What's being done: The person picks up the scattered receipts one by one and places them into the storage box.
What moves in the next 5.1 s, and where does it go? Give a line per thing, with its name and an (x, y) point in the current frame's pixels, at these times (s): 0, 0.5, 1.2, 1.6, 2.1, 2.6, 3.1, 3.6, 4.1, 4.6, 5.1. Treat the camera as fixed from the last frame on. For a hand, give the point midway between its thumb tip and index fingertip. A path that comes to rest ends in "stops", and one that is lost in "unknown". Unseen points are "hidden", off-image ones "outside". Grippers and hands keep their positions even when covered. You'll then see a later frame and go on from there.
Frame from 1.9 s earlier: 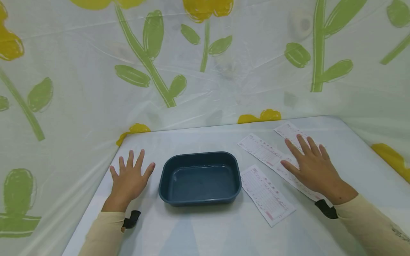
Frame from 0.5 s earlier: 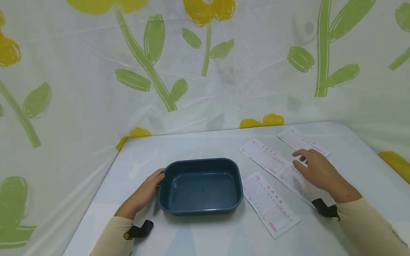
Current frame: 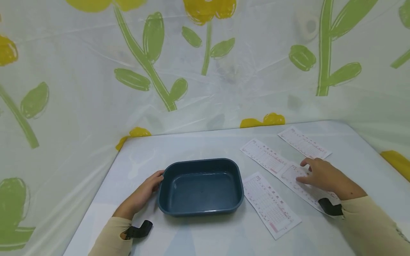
white paper receipt with red print: (307, 189) (307, 190) (306, 189) (306, 190) (305, 189) (303, 186) (299, 185) (287, 173) (279, 168) (267, 171) (252, 168)
right hand: (299, 175) (301, 180) (300, 180) (299, 181) (299, 174) (300, 166) (295, 169) (294, 161) (287, 156) (276, 162) (263, 164)

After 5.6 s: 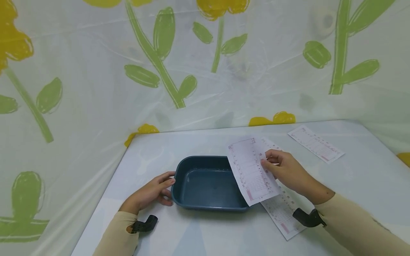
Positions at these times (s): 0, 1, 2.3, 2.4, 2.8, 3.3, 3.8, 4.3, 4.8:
white paper receipt with red print: (252, 170) (227, 169) (219, 186) stops
right hand: (259, 164) (236, 160) (221, 174) (220, 174) (220, 176) (219, 178) (219, 179) (222, 173) (242, 165)

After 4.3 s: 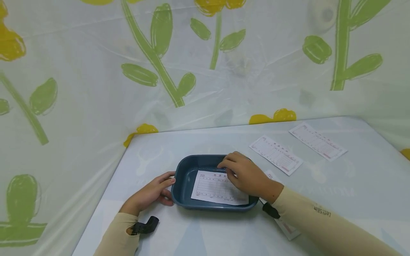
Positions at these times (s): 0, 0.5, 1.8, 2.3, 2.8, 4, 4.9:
white paper receipt with red print: (285, 224) (285, 224) (285, 224) (284, 200) (285, 199) (283, 196) (281, 182)
right hand: (222, 171) (242, 163) (268, 178) (270, 184) (271, 185) (268, 178) (276, 173)

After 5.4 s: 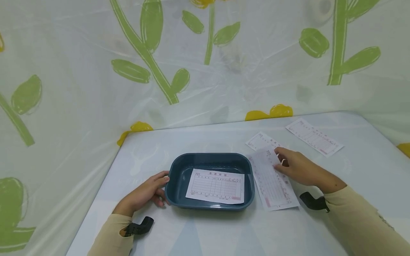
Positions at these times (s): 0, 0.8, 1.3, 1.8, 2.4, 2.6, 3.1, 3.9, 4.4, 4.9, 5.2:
white paper receipt with red print: (272, 178) (271, 166) (271, 154) (276, 147) (264, 153) (255, 157) (233, 166) (216, 176) (217, 178) stops
right hand: (272, 164) (274, 151) (280, 140) (285, 135) (273, 144) (264, 146) (237, 152) (218, 161) (216, 164) (214, 170) (215, 174)

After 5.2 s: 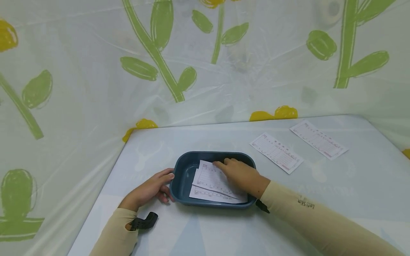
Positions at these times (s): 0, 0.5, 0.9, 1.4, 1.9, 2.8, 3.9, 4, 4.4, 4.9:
right hand: (219, 172) (223, 177) (220, 170) (236, 161) (254, 154) (276, 148) (280, 155) (280, 155) (281, 153) (282, 146)

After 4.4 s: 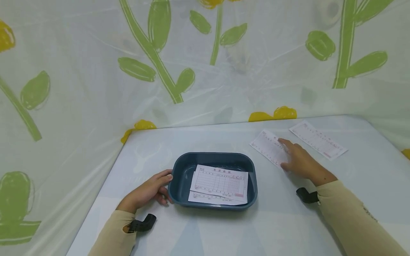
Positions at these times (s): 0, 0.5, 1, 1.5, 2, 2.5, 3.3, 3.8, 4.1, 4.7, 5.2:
white paper receipt with red print: (272, 149) (270, 152) (267, 149) (268, 143) (265, 142) (257, 142) (230, 159) (220, 165) (216, 169) (209, 172) (209, 177)
right hand: (280, 154) (281, 147) (281, 143) (280, 140) (278, 138) (271, 138) (247, 154) (237, 157) (232, 160) (223, 163) (222, 169)

